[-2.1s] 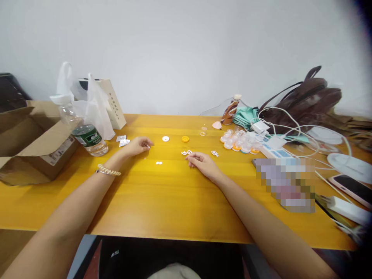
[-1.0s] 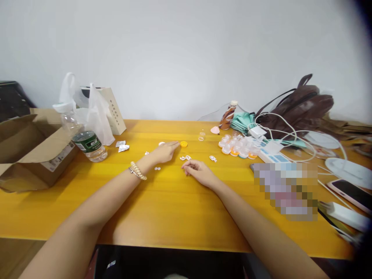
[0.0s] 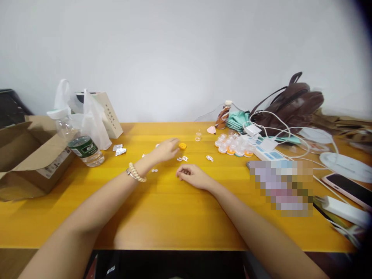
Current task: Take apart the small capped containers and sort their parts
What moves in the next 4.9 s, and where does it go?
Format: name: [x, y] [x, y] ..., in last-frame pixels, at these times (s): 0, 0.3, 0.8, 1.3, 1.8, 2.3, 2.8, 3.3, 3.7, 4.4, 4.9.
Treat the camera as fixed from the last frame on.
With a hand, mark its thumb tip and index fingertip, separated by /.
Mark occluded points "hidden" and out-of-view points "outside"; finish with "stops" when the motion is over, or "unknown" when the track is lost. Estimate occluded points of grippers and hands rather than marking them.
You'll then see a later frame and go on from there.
clear plastic cap: hidden hidden [228, 144] [172, 166] [170, 176] [169, 175] [169, 175] [169, 175] [168, 175] [168, 180] [168, 183]
orange round base: hidden hidden [225, 151] [175, 172] [175, 181] [175, 180] [174, 180] [174, 181] [173, 181] [172, 185] [171, 187]
white round disc: hidden hidden hidden [175, 170] [175, 179] [175, 179] [174, 179] [174, 179] [173, 179] [172, 183] [171, 185]
left hand: [178, 148]/[181, 142] [219, 147]/[226, 142] [224, 146]/[228, 142] [175, 168]/[176, 160] [174, 175]/[169, 176] [173, 181]/[177, 170] [172, 183]/[178, 164] [173, 179]/[176, 169] [174, 179]/[170, 173] [173, 189]/[173, 172] [171, 194]/[178, 179]
right hand: [180, 175]/[177, 177] [180, 178]/[176, 176] [180, 178]/[176, 175] [177, 181]/[177, 172] [170, 188]/[172, 185] [170, 188]/[173, 184] [171, 186]/[170, 182] [171, 189]/[171, 183] [169, 189]/[168, 180] [169, 193]/[167, 180] [170, 194]/[168, 182]

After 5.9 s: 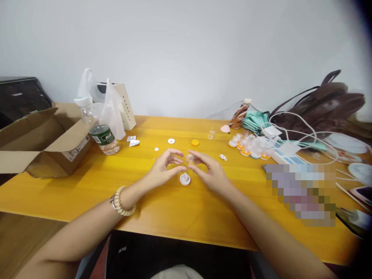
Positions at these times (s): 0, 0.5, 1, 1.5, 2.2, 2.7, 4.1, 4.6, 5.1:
clear plastic cap: [189, 159] [217, 131] [203, 132] [191, 133] stops
orange round base: [185, 181] [185, 181] [185, 181] [185, 181] [186, 181] [186, 187] stops
white round disc: [185, 180] [185, 180] [185, 180] [185, 180] [186, 180] [186, 186] stops
white lattice piece: [185, 177] [185, 177] [185, 177] [185, 177] [185, 177] [185, 182] [192, 166] [192, 173] [199, 171]
left hand: [185, 167]/[182, 156] [183, 166]/[186, 166] [184, 168]/[188, 168] [184, 170]/[188, 169] [186, 180]/[189, 181] [188, 187]/[189, 186] unknown
right hand: [191, 165]/[189, 152] [214, 130]/[215, 127] unknown

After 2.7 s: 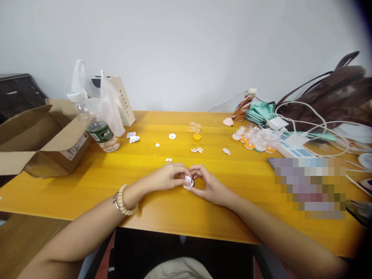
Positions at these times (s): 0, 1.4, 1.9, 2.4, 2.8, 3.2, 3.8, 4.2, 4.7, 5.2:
white lattice piece: [188, 179] [196, 163] [195, 169] [203, 168] [200, 169] [196, 168] [195, 165] stops
right hand: [188, 187]/[188, 174] [195, 161]/[197, 161] [192, 168]/[195, 167] [196, 174]/[202, 167] [193, 175]/[200, 167] [192, 174]/[195, 166] [193, 169]/[192, 162] [195, 165]/[191, 160] [194, 165]/[192, 160] [193, 165]/[191, 165]

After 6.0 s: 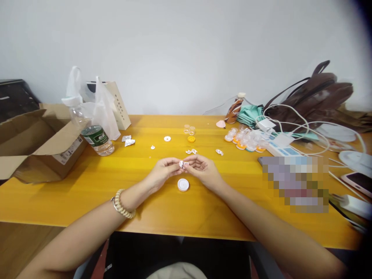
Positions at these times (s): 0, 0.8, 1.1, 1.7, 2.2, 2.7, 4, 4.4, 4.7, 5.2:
white lattice piece: [185, 164] [200, 150] [223, 147] [195, 154] stops
white lattice piece: [181, 164] [176, 157] [177, 157] [180, 159] [186, 166] [190, 171] [189, 165] [193, 158] [196, 154] [192, 156]
white lattice stem: hidden hidden hidden hidden hidden hidden [183, 163] [179, 159] [177, 157] [182, 163]
left hand: [184, 164]/[185, 164] [178, 160]/[182, 153] [178, 160]/[183, 151] [182, 162]/[185, 153] [186, 168]/[186, 154] [187, 168]/[186, 178] [185, 164]/[184, 173] [180, 159]/[180, 168] [178, 157]/[179, 165] [182, 163]/[182, 171]
right hand: [184, 166]/[184, 162] [200, 149]/[201, 148] [221, 143]/[222, 145] [194, 152]/[196, 153] [186, 166]/[185, 166] [189, 167]/[188, 169] [186, 169]/[186, 164] [191, 160]/[192, 155] [196, 156]/[198, 154] [191, 160]/[191, 151]

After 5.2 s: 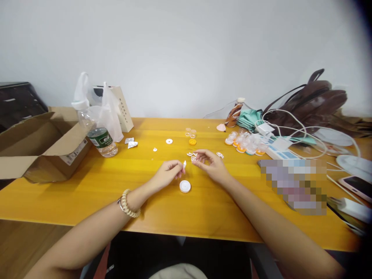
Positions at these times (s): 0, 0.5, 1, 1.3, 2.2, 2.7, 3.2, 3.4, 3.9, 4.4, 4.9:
white round disc: [185, 186] [185, 186] [185, 185] [185, 185] [203, 147] [199, 142] stops
white lattice stem: [184, 164] [218, 145] [225, 154] hidden hidden [225, 156] stops
left hand: [184, 165]/[183, 173] [186, 167]/[186, 174] [189, 193]/[190, 178] [186, 194]/[188, 183] [189, 191]/[188, 182] [189, 191]/[188, 182] [190, 195]/[188, 181] [190, 190]/[190, 183] [188, 184]/[187, 183] [186, 186]/[187, 185] [186, 188]/[185, 187]
right hand: [192, 162]/[193, 154] [215, 145]/[213, 147] [224, 151]/[225, 154] [207, 153]/[211, 154] [202, 149]/[204, 148] [198, 142]/[201, 139] [189, 194]/[191, 179] [189, 191]/[189, 180] [190, 189]/[189, 183] stops

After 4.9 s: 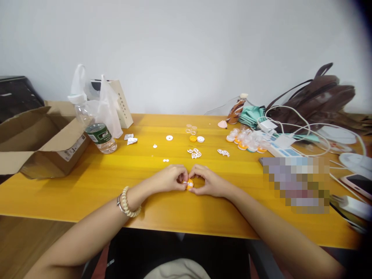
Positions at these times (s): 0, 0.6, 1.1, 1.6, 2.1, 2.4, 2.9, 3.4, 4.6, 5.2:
orange round base: [190, 184] [188, 181] [192, 182] [189, 179] [191, 172] [193, 171] [193, 171] [190, 168] [193, 169] [193, 169]
small white tablet: [187, 183] [169, 164] [168, 166] [168, 166] [168, 166] [168, 166] [168, 166] [168, 166] hidden hidden
small white tablet: [191, 184] [192, 182] [193, 182] [190, 179] [191, 171] [192, 170] [178, 164] [165, 159] hidden hidden
left hand: [186, 186]/[186, 184] [167, 161]/[168, 164] [193, 179]/[194, 178] [191, 177]/[192, 177] [190, 170]/[191, 170] [191, 169]/[193, 169] [191, 170]/[193, 170] [159, 160]/[166, 162] [189, 167]/[190, 169] [188, 171]/[190, 170]
right hand: [192, 188]/[190, 182] [192, 186]/[188, 180] [192, 184]/[193, 180] [190, 182]/[191, 178] [192, 176]/[191, 172] [190, 174]/[190, 170] [192, 174]/[191, 169] [193, 173]/[188, 165] [194, 174]/[189, 168] [194, 174]/[190, 170]

